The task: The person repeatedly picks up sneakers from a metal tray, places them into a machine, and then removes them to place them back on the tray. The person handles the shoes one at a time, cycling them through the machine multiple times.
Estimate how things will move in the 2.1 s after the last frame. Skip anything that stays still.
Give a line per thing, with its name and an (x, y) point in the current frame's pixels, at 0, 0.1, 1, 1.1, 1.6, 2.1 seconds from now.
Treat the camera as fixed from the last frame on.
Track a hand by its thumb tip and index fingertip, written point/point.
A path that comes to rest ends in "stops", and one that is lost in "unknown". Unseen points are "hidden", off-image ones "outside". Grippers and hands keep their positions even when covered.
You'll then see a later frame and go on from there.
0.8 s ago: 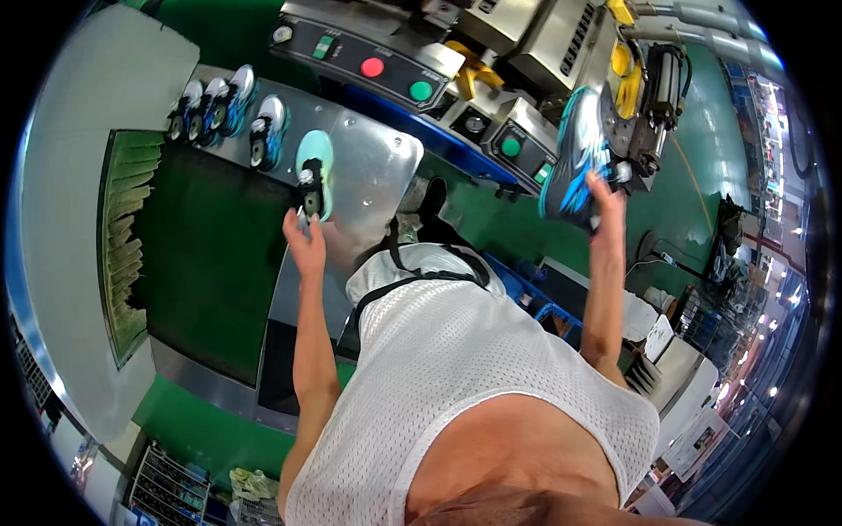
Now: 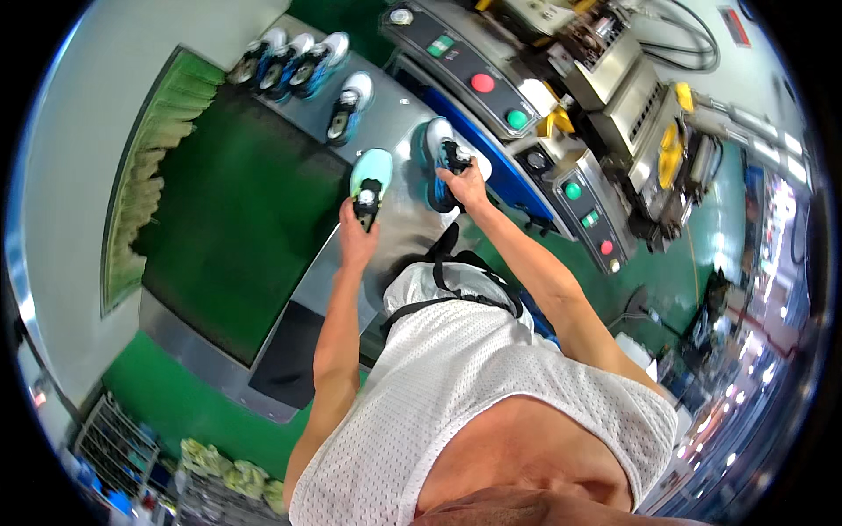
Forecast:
left hand: (375, 222)/(351, 198) (376, 222)/(352, 198) (382, 208)/(355, 188) (378, 207)/(352, 188) (381, 284)/(373, 271) (413, 332)/(403, 310)
right hand: (439, 170)/(457, 156) (431, 168)/(454, 153) (501, 223)/(503, 220) (507, 231)/(507, 233) (531, 290)/(526, 296) (527, 316)/(525, 319)

